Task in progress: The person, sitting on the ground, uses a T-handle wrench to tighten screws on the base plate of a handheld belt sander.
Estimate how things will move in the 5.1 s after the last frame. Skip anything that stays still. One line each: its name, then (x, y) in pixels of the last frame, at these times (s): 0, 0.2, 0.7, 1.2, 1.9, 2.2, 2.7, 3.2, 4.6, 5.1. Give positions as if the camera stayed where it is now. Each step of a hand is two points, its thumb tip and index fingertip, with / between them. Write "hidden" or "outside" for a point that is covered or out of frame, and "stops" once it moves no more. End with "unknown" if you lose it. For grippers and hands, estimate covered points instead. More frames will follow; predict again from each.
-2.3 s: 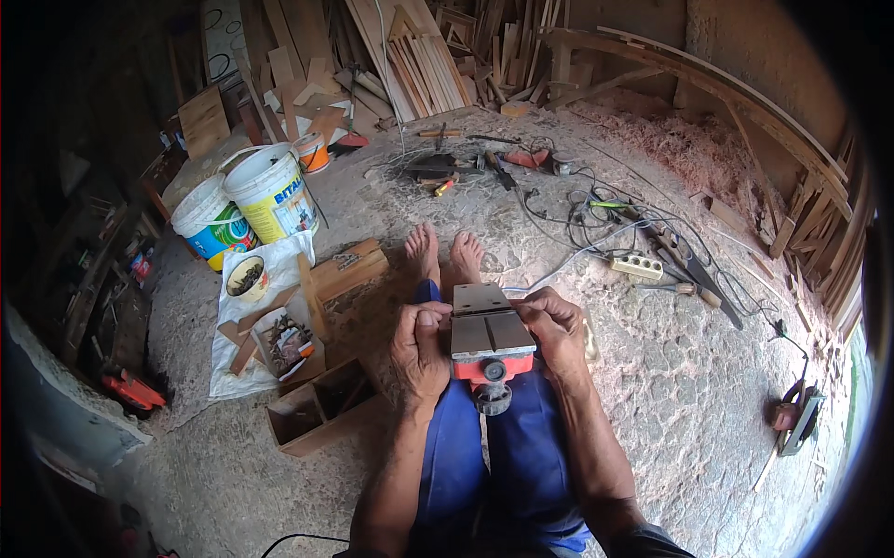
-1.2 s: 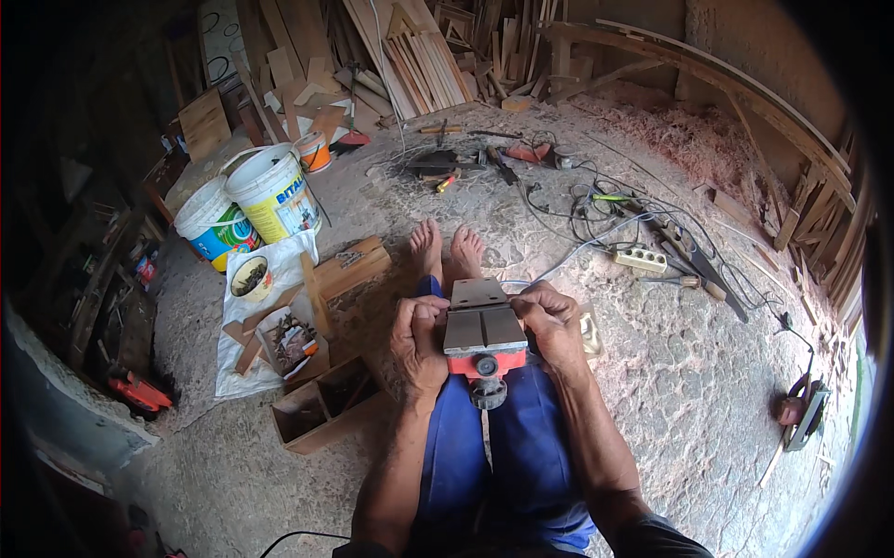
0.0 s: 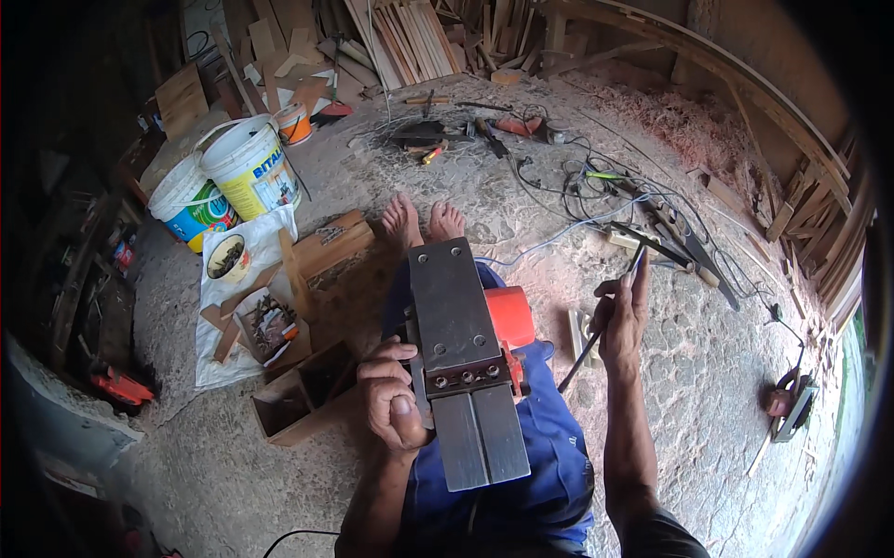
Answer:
metal T-handle wrench: (615, 300) (642, 255) (586, 175) (543, 187) (523, 203) (512, 209) (488, 213) (464, 220) (443, 228) (502, 179)
left hand: (403, 402)/(408, 393) (409, 402)/(412, 395) (416, 400)/(420, 395) (417, 398)/(421, 392) (414, 398)/(418, 393) (423, 394)/(425, 387) (423, 393)/(427, 388) (424, 392)/(427, 388) (427, 391)/(431, 388) (432, 395)/(430, 384)
right hand: (626, 278)/(636, 254) (696, 178)/(667, 148) outside outside outside/(458, 5) outside outside/(425, 10) outside (397, 31)/(372, 44) (479, 182)/(448, 157)

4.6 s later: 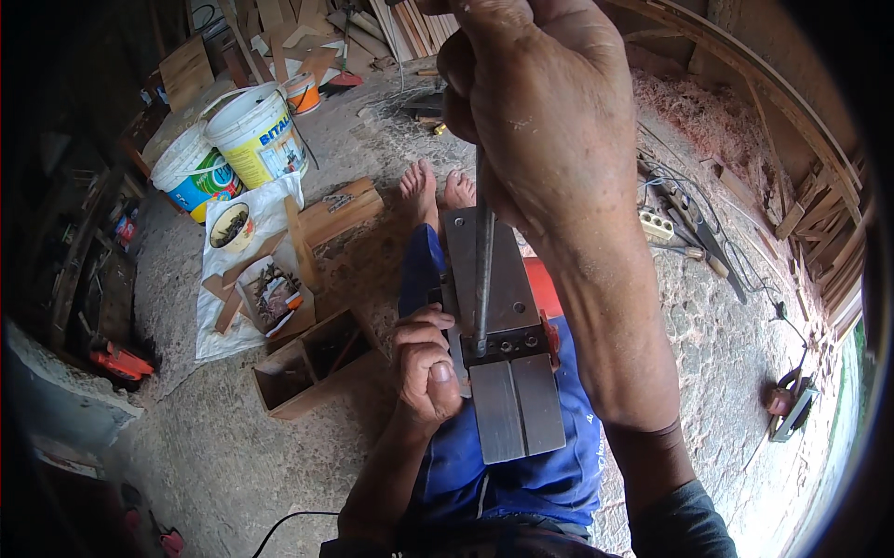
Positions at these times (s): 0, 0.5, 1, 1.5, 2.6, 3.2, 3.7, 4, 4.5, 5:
metal T-handle wrench: (486, 174) (539, 137) (567, 232) (564, 243) (607, 433) hidden hidden hidden hidden hidden
left hand: (446, 360)/(449, 358) (451, 364)/(448, 353) (454, 368)/(450, 355) (455, 367)/(451, 354) (420, 368)/(427, 347) (428, 368)/(434, 346) (432, 367)/(435, 348) (433, 369)/(436, 349) (437, 373)/(441, 349) (441, 373)/(445, 352)
right hand: outside (516, 137)/(483, 110) (539, 247)/(492, 222) (535, 259)/(491, 233) (593, 432)/(593, 420) (547, 354)/(542, 334) (544, 357)/(542, 335) (546, 358)/(543, 337) (549, 339)/(535, 328) (551, 351)/(537, 334)

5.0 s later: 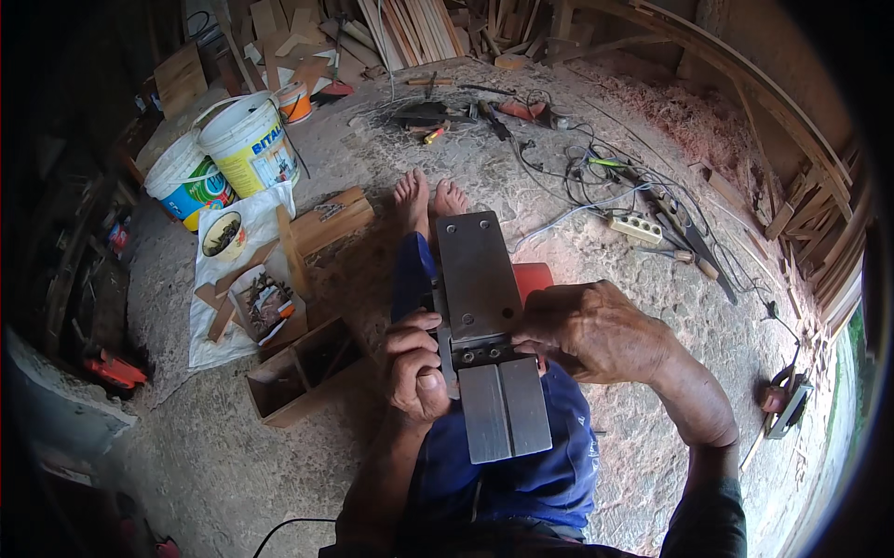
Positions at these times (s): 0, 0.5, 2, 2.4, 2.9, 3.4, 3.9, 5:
red electric planer/sander with metal base plate: (487, 335) (489, 333) (490, 298) stops
left hand: (433, 375)/(437, 356) (435, 369)/(438, 352) (424, 244)/(437, 260) (421, 248)/(434, 262) (423, 246)/(434, 263) (432, 259)/(437, 255) (437, 266)/(443, 250) (445, 263)/(444, 245)
right hand: (540, 354)/(526, 337) (529, 353)/(514, 341) (528, 240)/(519, 263) (526, 257)/(519, 273) (524, 266)/(516, 276) (523, 263)/(515, 274) (520, 257)/(522, 274) (522, 257)/(523, 272)

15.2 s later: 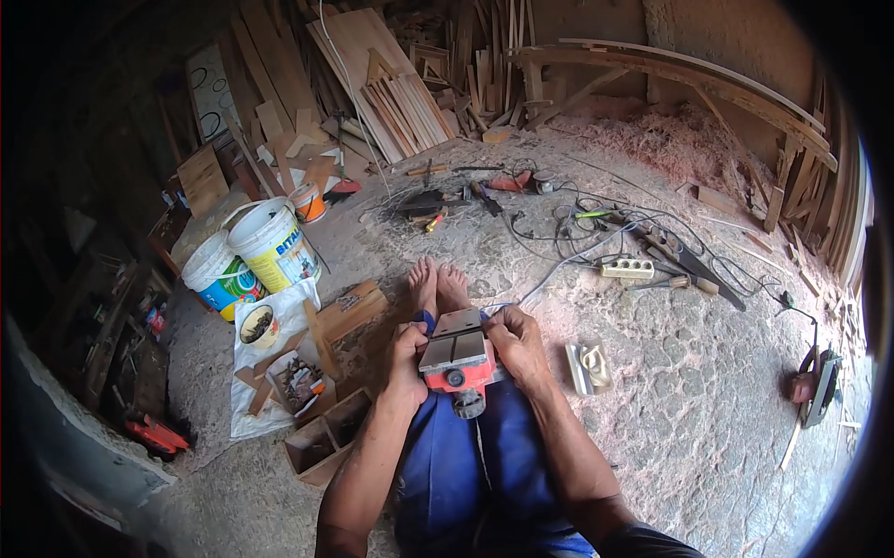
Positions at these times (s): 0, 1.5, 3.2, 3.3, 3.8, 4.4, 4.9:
right hand: (490, 327)/(488, 335) (495, 321)/(495, 333) (500, 324)/(495, 318) (497, 326)/(493, 325) stops

